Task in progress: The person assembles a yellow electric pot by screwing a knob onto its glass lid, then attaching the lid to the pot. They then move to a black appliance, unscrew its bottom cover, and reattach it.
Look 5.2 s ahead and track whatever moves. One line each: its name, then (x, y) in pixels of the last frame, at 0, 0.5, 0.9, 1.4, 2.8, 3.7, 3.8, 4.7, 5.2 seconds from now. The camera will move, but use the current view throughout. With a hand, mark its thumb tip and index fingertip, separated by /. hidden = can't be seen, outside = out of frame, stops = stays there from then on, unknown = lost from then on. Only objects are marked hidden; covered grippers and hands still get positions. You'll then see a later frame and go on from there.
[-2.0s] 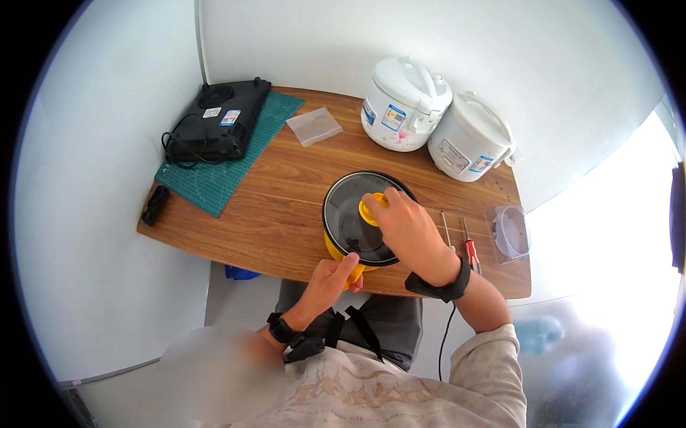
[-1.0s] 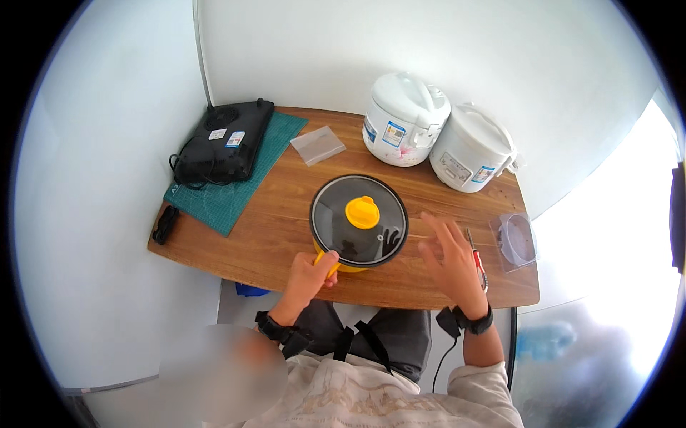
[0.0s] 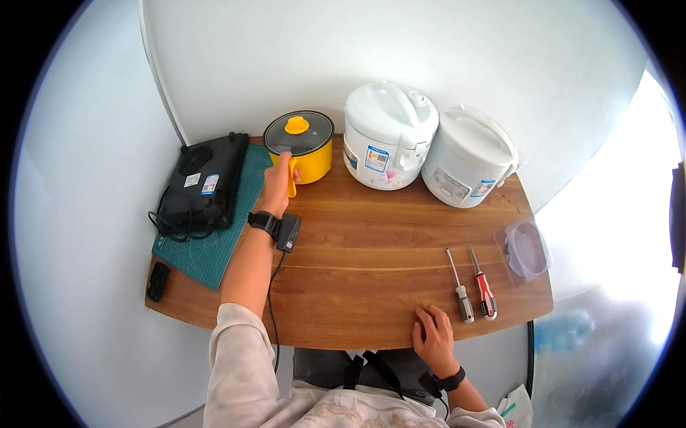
yellow electric pot: (302, 157) (302, 143) stops
glass lid with yellow knob: (298, 132) (297, 118) stops
black induction cooker: (203, 184) (203, 184) (203, 184) (205, 189) (297, 288) (320, 289) (335, 286) (374, 260) (374, 265)
black power cord: (156, 221) (156, 221) (156, 221) (156, 221) (233, 344) (291, 377) (301, 391) (326, 322) (303, 307)
left hand: (288, 153)/(295, 168) (285, 142)/(285, 158) (210, 220)/(205, 220) (223, 239)/(218, 243) (346, 372)/(339, 373) (287, 333)/(260, 303) (301, 332)/(277, 300) (318, 296)/(319, 265) (311, 292)/(302, 281)
right hand: (418, 324)/(419, 311) (420, 323)/(419, 312) (423, 323)/(421, 312) (421, 321)/(421, 311) (412, 321)/(414, 308) (366, 337)/(360, 315) (381, 333)/(376, 312) (408, 310)/(409, 287) (426, 323)/(433, 298)

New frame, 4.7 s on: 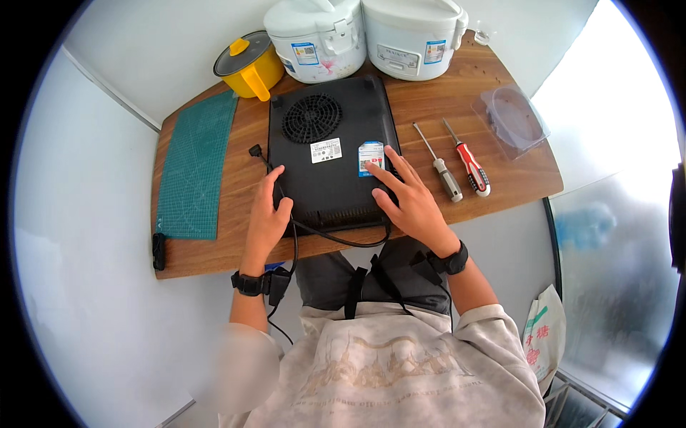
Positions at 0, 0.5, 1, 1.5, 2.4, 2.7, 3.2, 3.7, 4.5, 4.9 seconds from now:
black power cord: (294, 223) (283, 220) (271, 219) (257, 234) (344, 282) (353, 296) (327, 261) (282, 274) (238, 185) (229, 162)
left hand: (285, 200)/(280, 169) (277, 198)/(270, 190) (260, 220)/(259, 207) (251, 239)/(256, 228) (349, 290)/(355, 277) (364, 285)/(372, 276) (333, 338)/(338, 337) (286, 333)/(289, 335) (245, 213)/(252, 210) (245, 183)/(249, 179)
right hand: (377, 193)/(370, 167) (402, 207)/(405, 178) (403, 203)/(406, 177) (403, 205)/(406, 178) (380, 279)/(378, 270) (411, 271)/(403, 272) (419, 238)/(406, 235) (379, 281)/(396, 252) (352, 242)/(346, 214) (349, 245)/(342, 225)

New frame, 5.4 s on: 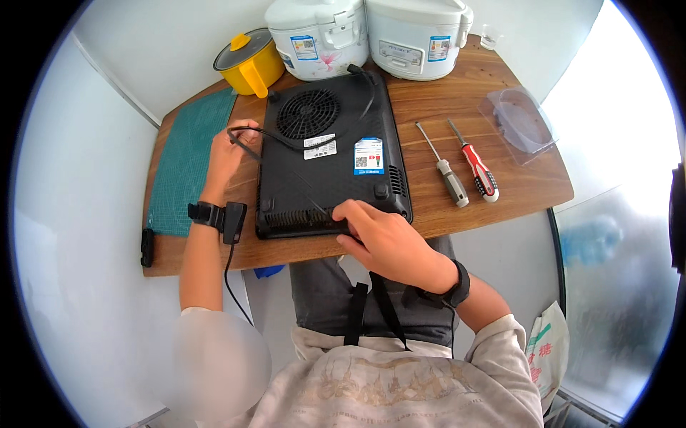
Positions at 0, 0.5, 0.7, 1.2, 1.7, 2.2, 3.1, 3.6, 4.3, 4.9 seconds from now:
black power cord: (236, 133) (225, 148) (237, 138) (248, 139) stops
stars-and-stripes screwdriver: (478, 167) (478, 167) (478, 167) (478, 167) (488, 160) (468, 211) (438, 174) (435, 181) (418, 182) (428, 177)
left hand: (251, 131)/(255, 127) (203, 140)/(204, 125) (273, 174)/(277, 157) (312, 182)/(309, 154) (328, 170)/(320, 143) (332, 170)/(321, 142) (333, 169)/(322, 141) (331, 169)/(321, 141) (328, 173)/(323, 143) (397, 186)/(397, 178)
right hand: (343, 240)/(342, 220) (340, 247)/(333, 232) (338, 246)/(334, 233) (463, 196)/(472, 180) (495, 180)/(504, 160) (483, 208)/(499, 199) (432, 154)/(458, 146) (432, 178)/(445, 153) (419, 195)/(425, 150) (431, 189)/(440, 155)

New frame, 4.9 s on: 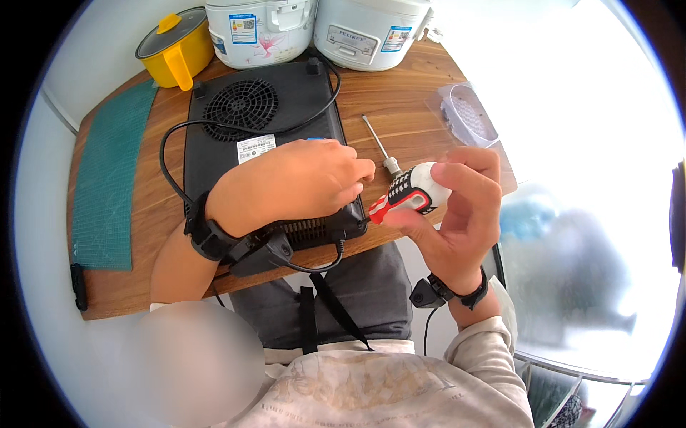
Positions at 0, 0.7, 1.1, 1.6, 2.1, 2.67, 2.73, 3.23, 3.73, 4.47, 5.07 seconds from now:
left hand: (352, 194)/(350, 184) (340, 222)/(347, 196) (337, 223)/(346, 197) (339, 225)/(346, 197) (339, 225)/(351, 195) (336, 224)/(349, 179) (334, 223)/(345, 168) (333, 235)/(342, 161) (330, 238)/(348, 169) (334, 238)/(348, 168) unknown
right hand: (406, 204)/(428, 170) (391, 206)/(435, 159) (394, 210)/(433, 162) (404, 202)/(438, 164) (404, 205)/(419, 175) (400, 201)/(423, 165) (403, 201)/(426, 166) (402, 202)/(423, 163) (400, 206)/(424, 166) (377, 220)/(408, 166) (379, 213)/(409, 160)

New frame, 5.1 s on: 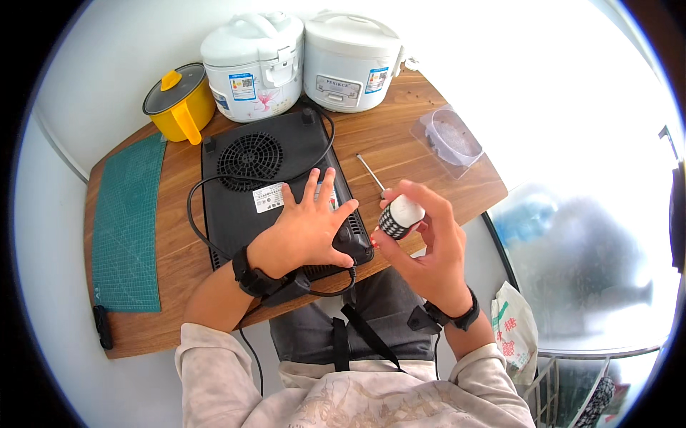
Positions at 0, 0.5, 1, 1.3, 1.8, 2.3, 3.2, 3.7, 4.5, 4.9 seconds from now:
right hand: (380, 238)/(397, 192) (396, 230)/(406, 178) (378, 237)/(403, 183) (381, 238)/(402, 188) (391, 229)/(401, 187) (395, 227)/(411, 180) (389, 226)/(401, 185) (389, 237)/(403, 188) (384, 232)/(392, 185) (397, 228)/(413, 174)

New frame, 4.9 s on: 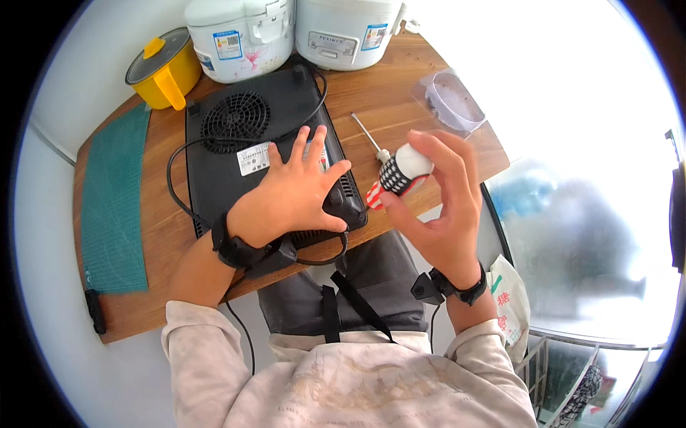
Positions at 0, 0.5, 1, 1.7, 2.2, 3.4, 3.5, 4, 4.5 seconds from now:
stars-and-stripes screwdriver: (394, 178) (402, 184) (403, 183) (400, 184) (407, 185) (403, 187) (403, 184) (406, 187) (440, 187)
right hand: (393, 191)/(412, 130) (393, 198)/(420, 141) (410, 194)/(423, 140) (402, 196)/(419, 139) (397, 198)/(422, 139) (394, 198)/(417, 140) (399, 197)/(416, 142) (398, 201)/(421, 141) (438, 196)/(487, 141)

